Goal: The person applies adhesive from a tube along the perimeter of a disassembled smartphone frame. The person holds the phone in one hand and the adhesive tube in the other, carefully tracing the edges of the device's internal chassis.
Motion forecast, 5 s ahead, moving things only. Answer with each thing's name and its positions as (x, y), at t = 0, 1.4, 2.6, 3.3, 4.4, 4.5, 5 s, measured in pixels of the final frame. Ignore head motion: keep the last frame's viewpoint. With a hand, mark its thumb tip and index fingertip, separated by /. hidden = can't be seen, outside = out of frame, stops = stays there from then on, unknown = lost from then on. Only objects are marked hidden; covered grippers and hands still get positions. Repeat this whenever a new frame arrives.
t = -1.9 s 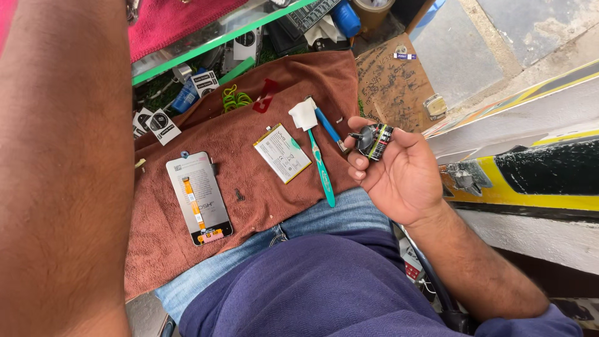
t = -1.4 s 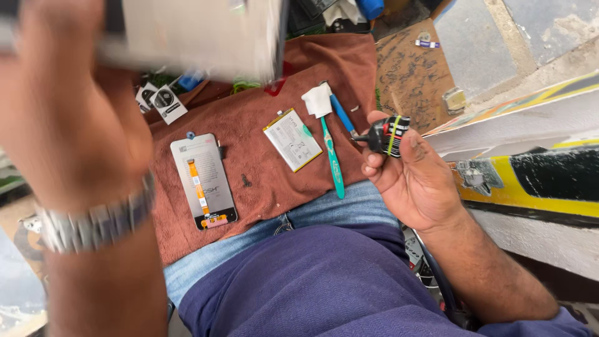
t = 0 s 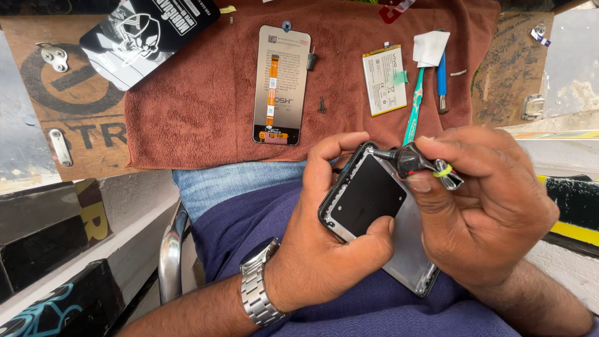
smartphone frame chassis: (382, 219) (383, 229) (383, 229) (381, 228) (377, 227) stops
black adhesive tube with yellow band: (421, 165) (423, 177) (453, 186) (413, 198) (406, 207) (402, 210) (396, 220)
left hand: (387, 230)/(360, 138) (390, 244)/(366, 159) (391, 239)/(369, 161) (389, 243)/(369, 160) (388, 241)/(367, 159) (389, 242)/(366, 160) (393, 243)/(369, 161)
right hand: (412, 169)/(432, 147) (408, 181)/(431, 163) (437, 194)/(464, 174) (398, 199)/(421, 178) (393, 205)/(416, 184) (391, 206)/(415, 186) (383, 211)/(406, 199)

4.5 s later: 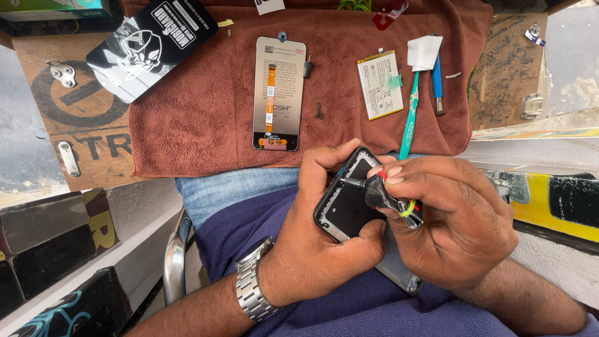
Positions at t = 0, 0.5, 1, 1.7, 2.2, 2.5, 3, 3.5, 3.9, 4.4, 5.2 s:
smartphone frame chassis: (369, 219) (366, 220) (367, 220) (365, 224) (384, 188) (399, 200) (397, 204) stops
black adhesive tube with yellow band: (388, 199) (383, 210) (387, 205) (381, 213) (412, 183) (431, 163) (404, 168) (403, 170) stops
left hand: (379, 232)/(356, 152) (382, 233)/(358, 153) (382, 232)/(360, 152) (381, 234)/(356, 153) (367, 226)/(345, 118) (367, 235)/(371, 138) (365, 239)/(370, 142) (364, 240)/(374, 146) (363, 240)/(373, 146) (363, 239)/(373, 147) (366, 241)/(377, 149)
right hand: (377, 196)/(400, 176) (371, 202)/(392, 189) (382, 198)/(398, 184) (379, 200)/(388, 192) (407, 189)/(417, 148) (418, 174)/(425, 144) (399, 176)/(409, 151) (397, 177)/(407, 155) (395, 176)/(406, 155) (395, 174)/(407, 156) (394, 178)/(406, 160)

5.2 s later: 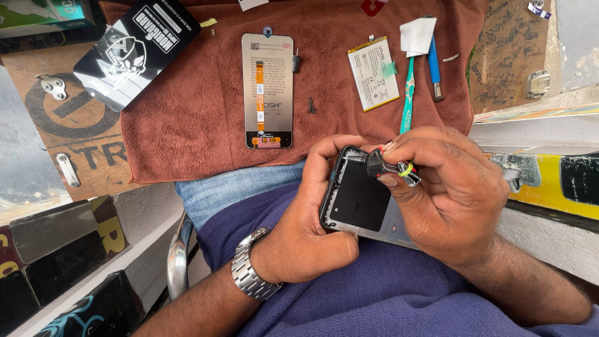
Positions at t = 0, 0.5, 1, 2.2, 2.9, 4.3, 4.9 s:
black adhesive tube with yellow band: (388, 167) (436, 138) (408, 218) (449, 126) (451, 121) (424, 155) (467, 134)
right hand: (380, 172)/(391, 152) (421, 151)/(433, 132) (405, 229)/(418, 193) (489, 133)/(434, 117) (468, 149)/(453, 106) (419, 186)/(432, 142) (465, 155)/(453, 98)

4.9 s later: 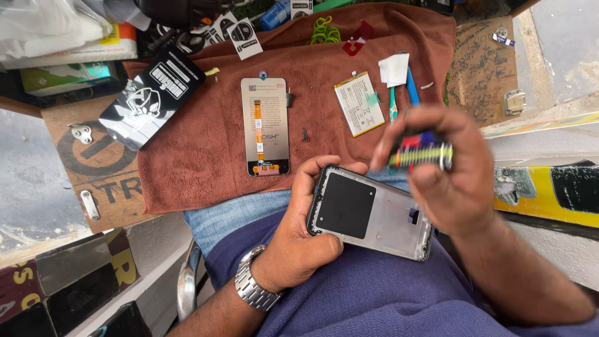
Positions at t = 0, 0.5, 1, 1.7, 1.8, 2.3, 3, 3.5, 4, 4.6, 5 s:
smartphone frame chassis: (373, 213) (363, 211) (359, 209) (360, 211) (360, 211) (356, 211) (356, 211) (356, 211) (347, 182) (330, 198) (323, 195)
black adhesive tube with yellow band: (421, 153) hidden hidden (374, 185) (365, 187) (354, 192) (349, 188) (348, 184) (405, 155) (347, 222) (320, 235)
left hand: (339, 240)/(336, 160) (329, 239)/(325, 157) (328, 234)/(324, 156) (332, 240)/(332, 159) (332, 240)/(330, 159) (332, 240)/(328, 157) (332, 242)/(327, 156) (334, 243)/(327, 157) (330, 218)/(298, 151) (296, 188)/(330, 151) (292, 178)/(324, 161)
right hand: (420, 170)/(408, 124) (321, 18)/outside unknown

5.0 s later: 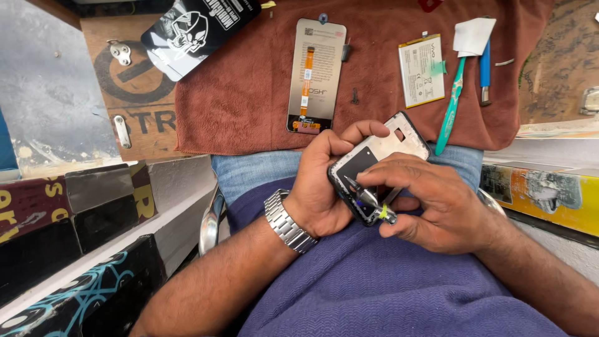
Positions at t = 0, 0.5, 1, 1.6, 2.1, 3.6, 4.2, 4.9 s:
black adhesive tube with yellow band: (373, 203) (381, 201) (379, 204) (382, 203) (382, 201) (386, 197) (387, 192) (387, 189)
left hand: (348, 139)/(387, 127) (354, 140)/(388, 136) (350, 134)/(387, 139) (351, 134)/(388, 138) stops
right hand: (384, 241)/(366, 179) (391, 239)/(366, 178) (394, 244)/(362, 185) (396, 239)/(367, 179) (395, 239)/(368, 179) (393, 233)/(372, 175) (393, 230)/(373, 173) (396, 224)/(374, 171)

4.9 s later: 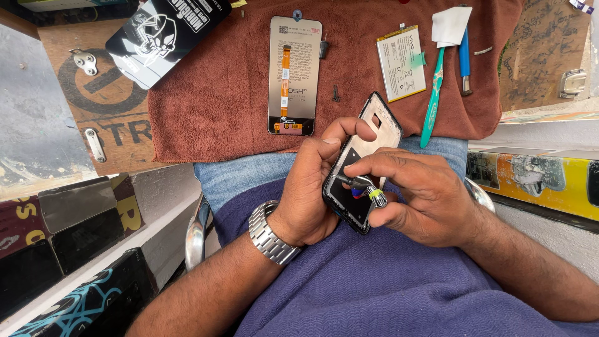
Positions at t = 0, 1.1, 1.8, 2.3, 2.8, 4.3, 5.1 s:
smartphone frame chassis: (361, 157) (363, 159) (363, 159) (362, 160) (363, 158) (391, 175) (389, 175)
black adhesive tube with yellow band: (367, 189) (369, 189) (370, 183) (371, 178) (369, 186) (462, 112) (457, 108)
left hand: (332, 136)/(369, 134) (333, 137)/(369, 137) (332, 137)/(370, 135) (331, 134)/(371, 134) (326, 125)/(377, 130) (362, 151)/(398, 111) (364, 151)/(396, 112)
right hand: (376, 226)/(353, 171) (377, 226)/(356, 172) (374, 219)/(356, 166) (374, 211)/(358, 161) (374, 223)/(356, 169) (461, 144)/(460, 87) (461, 141)/(455, 87)

